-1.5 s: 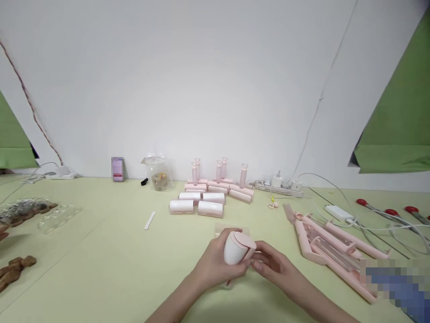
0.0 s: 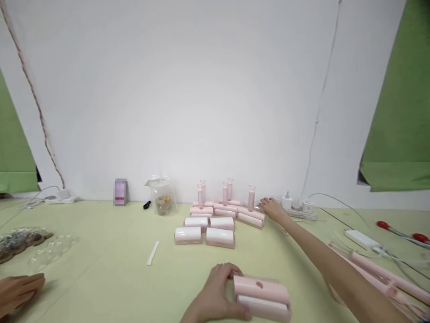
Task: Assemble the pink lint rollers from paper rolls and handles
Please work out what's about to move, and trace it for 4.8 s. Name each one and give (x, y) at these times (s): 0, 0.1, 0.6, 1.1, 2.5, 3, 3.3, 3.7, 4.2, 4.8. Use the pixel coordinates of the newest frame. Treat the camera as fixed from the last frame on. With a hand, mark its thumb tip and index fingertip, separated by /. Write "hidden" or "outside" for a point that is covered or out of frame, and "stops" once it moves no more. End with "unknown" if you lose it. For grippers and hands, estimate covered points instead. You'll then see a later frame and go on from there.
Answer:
white paper roll: (263, 307) (260, 305) (263, 303) (265, 306) (266, 317) (269, 318) (271, 316) (271, 315) (268, 317) (275, 318)
pink roller frame: (262, 289) (261, 291) (262, 289) (262, 288) (261, 296) (270, 304) (273, 302) (272, 303) (271, 305) (274, 304)
translucent roller cover: (265, 315) (264, 315) (263, 314) (269, 321) outside outside outside outside outside outside
translucent pink handle tube: hidden hidden (262, 202) (266, 268) (258, 269) (263, 273) (261, 263) (262, 268) hidden hidden
pink heart-shaped handle cap: (289, 233) (289, 233) (289, 233) (289, 233) hidden hidden (265, 242) (263, 250) stops
left hand: outside/(240, 276) (248, 322)/(241, 278) (251, 319)/(241, 275) (254, 320)/(244, 277) outside/(243, 295) (280, 290)/(249, 232) (277, 258)/(271, 276) (278, 278)/(270, 267) (277, 284)/(272, 261) (259, 251)/(270, 267)
right hand: (259, 210)/(257, 205) (255, 209)/(254, 205) (261, 205)/(261, 200) (264, 269)/(262, 253) (279, 239)/(275, 230) (272, 222)/(269, 222) (265, 242)/(257, 240) (263, 255)/(259, 254) (256, 254)/(262, 257) (248, 256)/(235, 245)

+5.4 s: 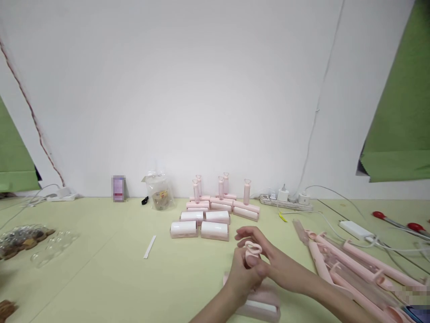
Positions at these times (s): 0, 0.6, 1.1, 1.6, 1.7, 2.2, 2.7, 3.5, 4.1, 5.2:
white paper roll: (260, 307) (253, 231) (249, 221) stops
pink roller frame: (261, 295) (254, 225) (250, 214) stops
translucent roller cover: (259, 315) (253, 236) (249, 225) stops
translucent pink handle tube: hidden (257, 210) (250, 201) stops
pink heart-shaped handle cap: (253, 251) (259, 196) (251, 189) stops
white paper roll: (183, 228) (186, 229) (185, 229) (236, 255) (255, 281) (268, 289) (274, 280) (282, 298) (280, 319) outside
translucent roller cover: (183, 234) (185, 236) (184, 237) (233, 267) (252, 291) (258, 281) (243, 257) (246, 280) stops
round pink end cap: hidden hidden hidden hidden hidden hidden hidden (258, 281) (253, 274) (257, 279)
round pink end cap: hidden hidden hidden hidden hidden hidden (268, 286) (276, 310) outside outside
left hand: (264, 262)/(258, 268) (196, 226)/(190, 206) (179, 242)/(177, 225) (227, 233)/(225, 236) (252, 249)/(245, 259) (246, 239)/(236, 264) (224, 221)/(230, 239) (263, 288)/(260, 277) (250, 279)/(258, 258) (247, 276)/(256, 259)
right hand: (249, 255)/(240, 238) (263, 234)/(259, 224) (260, 223)/(260, 210) (265, 254)/(246, 252) (267, 254)/(241, 257) (263, 262)/(248, 267) (268, 262)/(255, 264) (273, 272)/(258, 255) (267, 286)/(254, 289) (272, 296)/(254, 304)

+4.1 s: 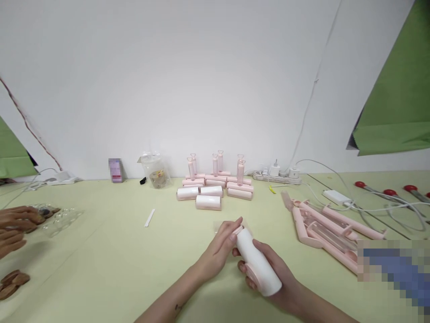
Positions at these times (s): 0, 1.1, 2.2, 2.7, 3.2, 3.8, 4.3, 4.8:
white paper roll: (258, 262) (261, 269) (231, 229) (240, 247) (247, 255) (239, 249) stops
round pink end cap: (238, 231) (241, 235) (214, 219) hidden hidden (239, 275) (236, 276) hidden
round pink end cap: (252, 275) (255, 285) (249, 246) (251, 233) hidden hidden hidden hidden
pink roller frame: (301, 226) (301, 226) (301, 226) (301, 226) (301, 226) (301, 226) (289, 213) (256, 252)
left hand: (235, 234)/(243, 219) (232, 232)/(242, 220) (222, 227)/(217, 204) (241, 262)/(251, 245) (246, 280)/(258, 287) (234, 220)/(241, 226) (227, 220)/(234, 224) (225, 225)/(229, 222)
right hand: (249, 240)/(239, 243) (252, 246)/(237, 253) (250, 237)/(245, 226) (258, 233)/(251, 222) (254, 307)/(251, 221) (264, 243)/(257, 213) (292, 217)/(287, 207) (250, 235)/(239, 225)

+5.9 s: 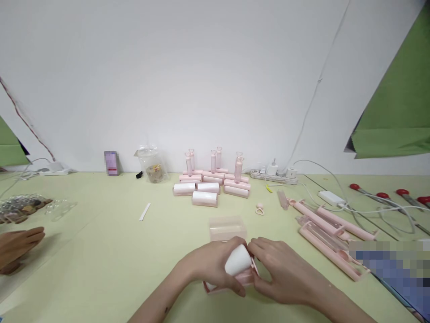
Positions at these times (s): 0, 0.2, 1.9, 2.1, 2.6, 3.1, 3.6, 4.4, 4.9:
white paper roll: (234, 264) (234, 263) (231, 239) (230, 241) (237, 248) (238, 249) (239, 251) (240, 251) (245, 256)
translucent roller cover: (227, 228) (227, 228) (236, 247) (234, 248) (237, 254) (239, 256) (240, 258) (242, 254) (246, 266)
pink roller frame: (245, 277) (246, 274) (225, 226) (223, 232) (236, 236) (237, 238) (238, 240) (233, 243) (238, 251)
translucent pink handle tube: (283, 199) (283, 199) (283, 199) (283, 199) (279, 193) (275, 187) (239, 222) (245, 226) (247, 222)
pink heart-shaped handle cap: (259, 209) (259, 209) (259, 209) (259, 209) hidden hidden hidden hidden (254, 227)
left hand: (248, 298)/(246, 255) (248, 297)/(247, 256) (227, 252)/(222, 228) (226, 253)/(223, 229) (226, 257)/(225, 232) (226, 260)/(224, 233) (228, 260)/(226, 234) (242, 267)/(224, 244) (254, 280)/(228, 238)
right hand: (256, 271)/(257, 268) (255, 271)/(255, 272) (231, 231)/(220, 222) (238, 223)/(225, 215) (273, 192)/(273, 192) (271, 187)/(274, 188) (243, 219)/(244, 221) (239, 225)/(247, 224) (236, 224)/(246, 228)

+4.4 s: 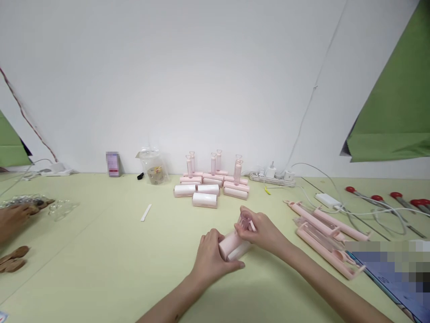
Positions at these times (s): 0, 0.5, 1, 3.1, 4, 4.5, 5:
white paper roll: (239, 250) (243, 255) (240, 256) hidden (232, 198) stops
translucent roller cover: (241, 254) (244, 264) (240, 263) hidden (230, 202) (233, 200) (233, 200)
pink roller frame: (232, 242) (236, 250) (240, 245) hidden (233, 193) stops
translucent pink handle tube: (243, 224) (244, 221) (242, 228) hidden (234, 180) stops
pink heart-shaped handle cap: hidden (252, 227) (254, 201) (242, 207) (236, 166) stops
white paper roll: (205, 199) (205, 199) (205, 199) (205, 199) (205, 199) (219, 214) (244, 231)
translucent roller cover: (205, 205) (205, 205) (205, 205) (205, 205) (204, 206) (215, 221) (237, 229)
left hand: (241, 266)/(223, 244) (252, 279)/(227, 238) (235, 264)/(222, 217) (260, 243)/(250, 229) (201, 212)/(195, 196) (211, 200)/(210, 203) (243, 207)/(238, 208)
right hand: (237, 225)/(246, 224) (235, 224)/(244, 228) (254, 199)/(247, 203) (236, 214)/(227, 205) (237, 200)/(240, 191) (243, 209)/(235, 207) (246, 213)/(229, 220)

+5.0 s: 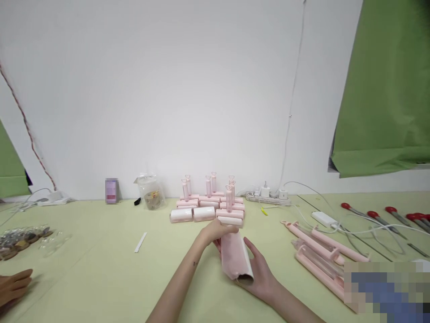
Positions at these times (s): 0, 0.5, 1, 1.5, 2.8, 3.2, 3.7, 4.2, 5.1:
white paper roll: (242, 257) (245, 258) (242, 272) (238, 296) (222, 259) (231, 269) (225, 280) (225, 280) (218, 270)
translucent roller cover: (231, 256) (211, 229) (209, 241) stops
round pink end cap: hidden (234, 245) (226, 257) (224, 256) hidden (236, 282) (224, 308) (222, 309) (221, 297)
round pink end cap: hidden (238, 260) (234, 280) (228, 307) hidden hidden hidden hidden hidden
pink roller frame: (324, 276) (324, 276) (324, 276) (324, 276) (324, 276) (324, 276) (324, 276) (329, 277) (233, 267)
left hand: (239, 230)/(234, 232) (200, 221)/(199, 217) (226, 264)/(229, 245) (224, 252)/(225, 256) (220, 263)/(226, 254) (244, 308)/(220, 249) (219, 249)/(226, 248) (221, 252)/(230, 255) (209, 249)/(213, 245)
right hand: (243, 237)/(226, 246) (246, 238)/(232, 239) (237, 245)/(223, 255) (229, 257)/(216, 277) (234, 249)/(225, 244) (232, 275)/(229, 236) (225, 316)/(219, 249) (303, 246)/(314, 251) (224, 251)/(220, 250)

